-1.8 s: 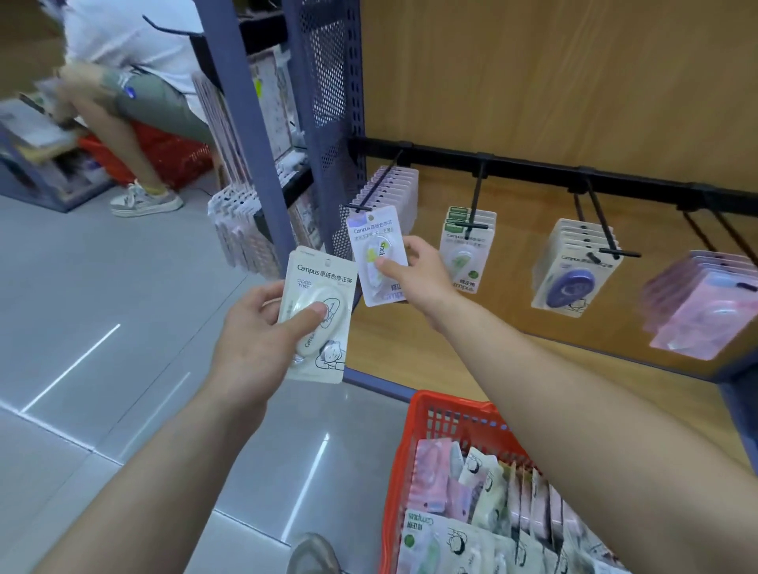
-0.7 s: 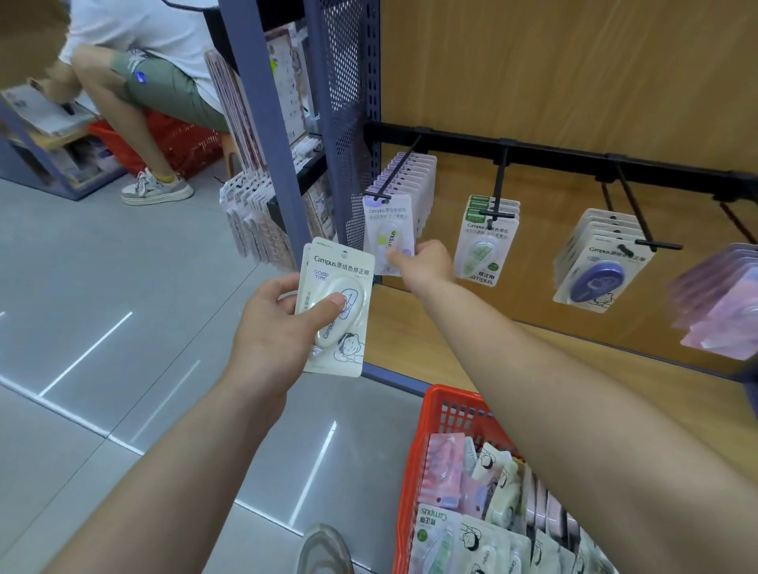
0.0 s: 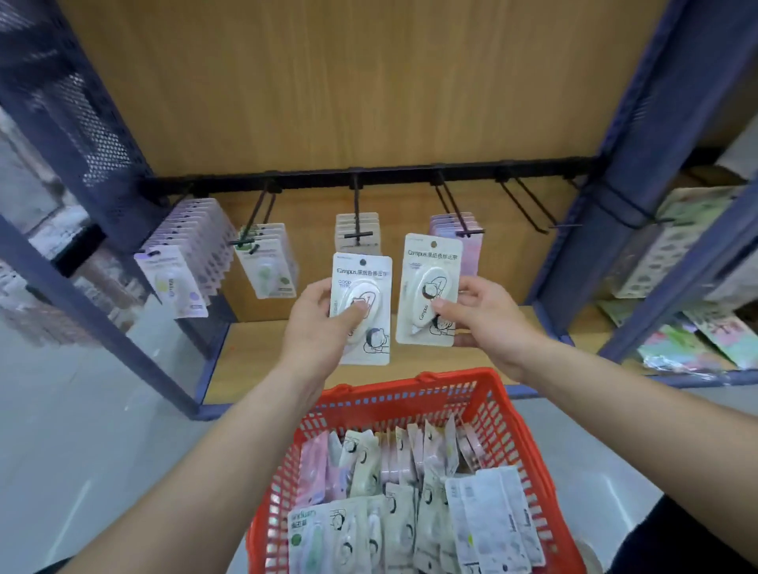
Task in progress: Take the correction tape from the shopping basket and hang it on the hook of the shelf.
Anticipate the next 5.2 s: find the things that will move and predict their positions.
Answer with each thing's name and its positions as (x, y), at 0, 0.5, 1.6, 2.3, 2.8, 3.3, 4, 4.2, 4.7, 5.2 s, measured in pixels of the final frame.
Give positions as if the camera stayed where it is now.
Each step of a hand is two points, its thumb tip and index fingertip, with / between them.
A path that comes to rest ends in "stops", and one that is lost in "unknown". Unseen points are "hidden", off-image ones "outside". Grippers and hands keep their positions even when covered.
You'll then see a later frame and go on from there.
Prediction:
white correction tape pack: (429, 290) (550, 269) hidden (556, 267) (556, 267) hidden hidden hidden hidden hidden
white correction tape pack: (360, 309) (462, 302) (515, 271) (511, 265) (522, 257) stops
white correction tape pack: (431, 518) (431, 518) (431, 518) (431, 518) (431, 518) (431, 518) (431, 518) (426, 525) (405, 520) (369, 501)
white correction tape pack: (399, 527) (399, 527) (399, 527) (399, 527) (399, 527) (399, 527) (399, 527) (400, 526) (384, 498) (408, 498)
left hand: (363, 306)/(352, 286) (487, 296)/(477, 282) (540, 272)/(529, 255) (536, 261)/(524, 251) (488, 367)/(474, 351) (398, 519)/(377, 488) (412, 511)/(393, 504) (406, 508)/(388, 507) (410, 491)/(386, 497) (359, 476)/(359, 485)
right hand: (435, 304)/(436, 295) (559, 276)/(552, 264) (572, 282)/(575, 276) (558, 293)/(561, 280) (526, 345)/(527, 325) (472, 502)/(469, 476) (430, 496)/(431, 480) (424, 493)/(429, 478) (401, 492)/(408, 476) (420, 480)/(406, 476)

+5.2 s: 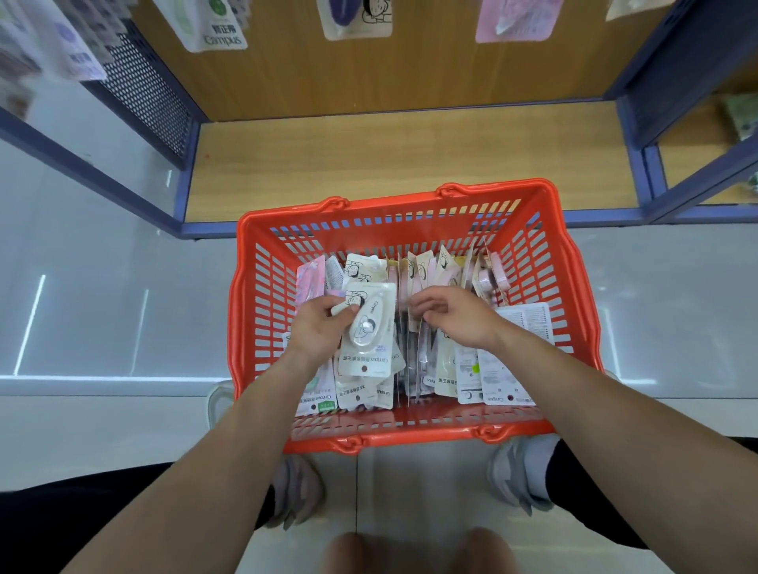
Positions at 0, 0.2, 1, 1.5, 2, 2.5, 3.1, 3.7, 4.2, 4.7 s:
white correction tape pack: (361, 388) (361, 388) (353, 369) (369, 369) (373, 352) (337, 369) (407, 390) (421, 309) (413, 266) (413, 250)
white correction tape pack: (367, 329) (356, 327) (454, 288) (454, 292) (447, 295) (470, 319) (483, 356) (490, 293) hidden hidden
white correction tape pack: (411, 329) (422, 329) (468, 332) (468, 335) hidden hidden hidden hidden hidden hidden
left hand: (356, 306)/(356, 313) (344, 303)/(344, 307) (348, 355)/(349, 312) (385, 354)/(386, 324) (384, 349)/(369, 307) (332, 343)/(341, 269) (400, 341)/(386, 286) (409, 266)/(388, 225) (397, 236)/(379, 225) (413, 236)/(381, 239)
right hand: (427, 312)/(411, 307) (394, 299)/(398, 288) (446, 293)/(449, 269) (447, 298)/(448, 275) (441, 309)/(447, 274) (466, 352)/(446, 283) (438, 311)/(414, 297) (449, 221)/(439, 261) (437, 280)/(471, 198) (447, 230)/(495, 152)

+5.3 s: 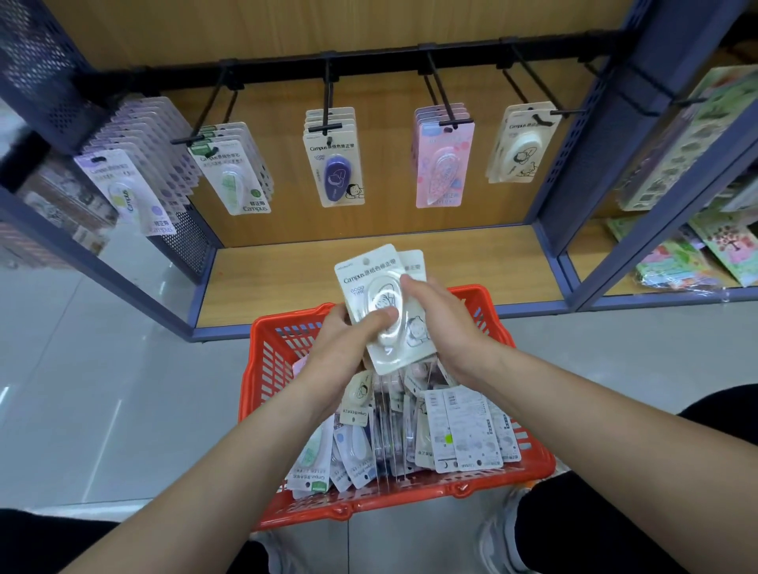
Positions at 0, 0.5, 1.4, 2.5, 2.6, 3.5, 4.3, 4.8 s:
white correction tape pack: (381, 308) (391, 286) (445, 230) (555, 168) (551, 168) (533, 123) (533, 123) hidden
white correction tape pack: hidden hidden (398, 206) (432, 182) (427, 184) (439, 176) (566, 139) (543, 120)
left hand: (396, 315)/(384, 302) (400, 288)/(383, 260) (419, 213)/(394, 200) (419, 197)/(403, 179) (414, 197)/(399, 178) (425, 183)/(387, 185) (418, 215)/(400, 194) (426, 216)/(405, 195)
right hand: (401, 277)/(393, 274) (407, 276)/(393, 259) (442, 226)/(432, 226) (557, 167)/(564, 152) (553, 166)/(559, 154) (421, 229)/(436, 214) (550, 177)/(558, 155) (532, 172)/(568, 167)

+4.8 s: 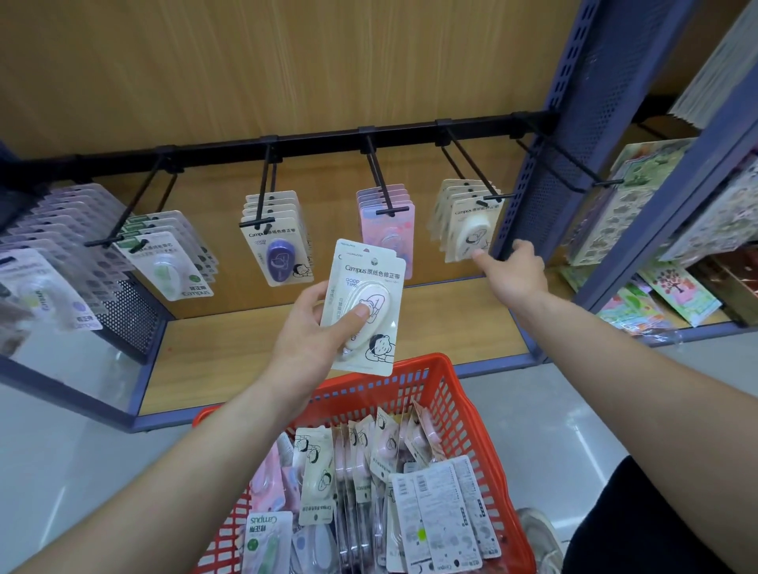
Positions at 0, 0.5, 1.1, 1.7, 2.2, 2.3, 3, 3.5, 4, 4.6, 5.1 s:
white correction tape pack: (362, 310) (395, 282) (485, 247) (490, 236) (490, 236) (490, 236) hidden hidden hidden hidden hidden
white correction tape pack: (343, 249) (346, 290) (372, 307) (441, 266) (452, 240) (451, 238) (476, 236) stops
white correction tape pack: (316, 476) (316, 476) (316, 476) (316, 476) (316, 476) (316, 476) (316, 476) (317, 477) (302, 461) (294, 453) (312, 458)
left hand: (368, 308)/(348, 282) (365, 296)/(348, 281) (369, 324)/(361, 304) (448, 277)/(443, 260) (462, 243)/(449, 236) (464, 245)/(446, 240) (296, 495)/(281, 475) (322, 470)/(301, 447) (306, 456)/(295, 452) (296, 461)/(282, 441) (315, 461)/(303, 443)
right hand: (476, 247)/(511, 239) (408, 288)/(409, 285) (498, 245)/(490, 235) (496, 291)/(506, 275) (509, 297)/(516, 274) (502, 302)/(509, 282) (398, 465)/(405, 453) (337, 451)/(330, 411) (354, 467)/(358, 451) (354, 468)/(354, 436) (359, 452)/(359, 428)

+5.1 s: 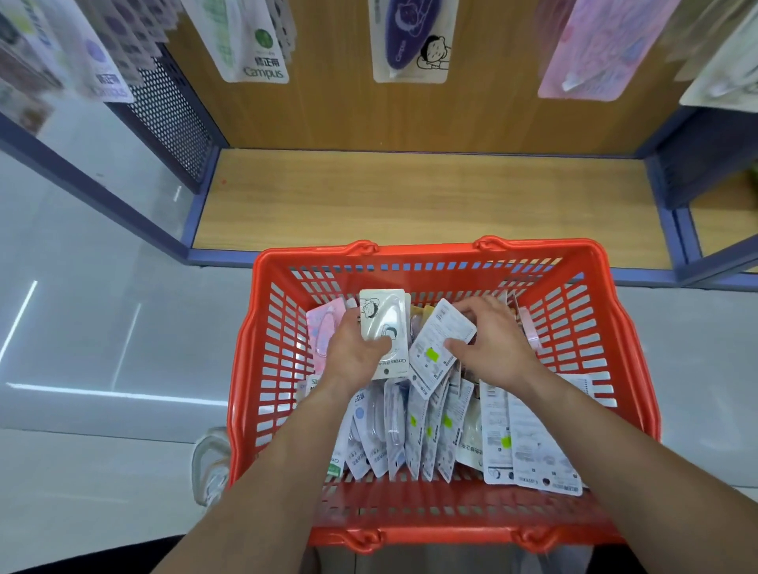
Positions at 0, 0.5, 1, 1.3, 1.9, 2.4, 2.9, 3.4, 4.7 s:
pink correction tape on cream card: (439, 344) (430, 317) (434, 375) (441, 380) (428, 387) (440, 384) (459, 420) (442, 393) (472, 293)
white correction tape pack: (385, 333) (368, 325) (405, 365) (407, 341) (398, 343) (395, 371) (388, 378) (382, 337) (391, 234)
left hand: (390, 337)/(375, 315) (370, 324)/(364, 303) (419, 362)/(403, 334) (427, 364)/(413, 329) (411, 370)/(401, 339) (422, 401)/(417, 358) (443, 380)/(416, 329) (426, 330)/(392, 313) (441, 272)/(392, 205)
right hand: (446, 339)/(449, 313) (438, 297)/(446, 297) (427, 344)/(446, 326) (424, 332)/(453, 340) (431, 375)/(437, 330) (439, 369)/(453, 334) (455, 440)/(439, 359) (443, 405)/(448, 373) (480, 287)/(482, 263)

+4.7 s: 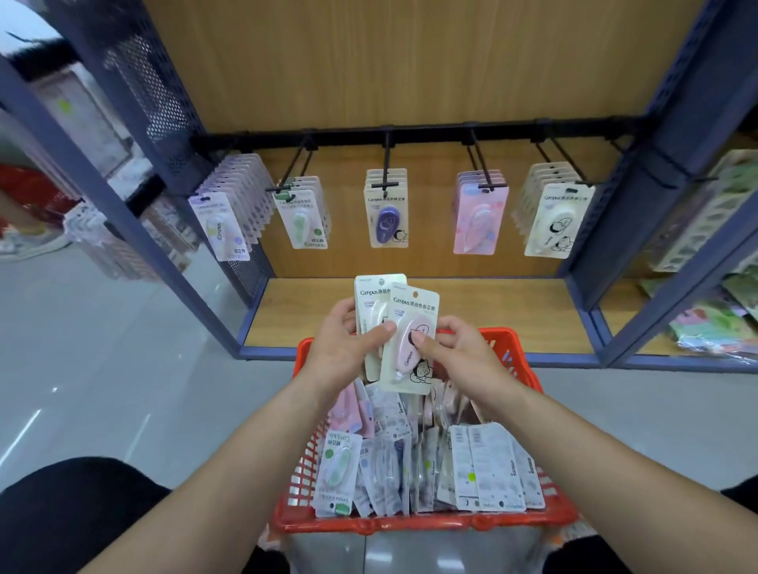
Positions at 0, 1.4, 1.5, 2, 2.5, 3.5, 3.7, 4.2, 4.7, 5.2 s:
pink correction tape on cream card: (410, 338) (669, 223) (667, 223) (667, 195) (667, 195) (667, 195) (667, 195) (667, 195) (667, 195) hidden
white correction tape pack: (374, 314) (560, 260) (560, 259) (559, 253) (584, 237) (569, 228) (567, 225) (561, 207) stops
pink correction tape on cream card: hidden hidden hidden (526, 240) (525, 251) (499, 253) (497, 254) (596, 245) (655, 220) (639, 213)
left hand: (394, 328)/(376, 303) (569, 264)/(556, 245) (568, 262)/(555, 245) (566, 255)/(541, 238) (529, 259)/(525, 236) (504, 256)/(499, 241) (502, 258)/(498, 242) (600, 249)/(588, 224) (653, 218)/(648, 202) (645, 211)/(621, 200)
right hand: (411, 334)/(416, 327) (677, 215)/(669, 209) (677, 212)/(665, 206) (580, 243)/(574, 246) (591, 236)/(603, 226) (578, 224)/(583, 214) (576, 219)/(583, 209) (621, 268)/(631, 261) (647, 282)/(652, 272) (644, 286)/(649, 274)

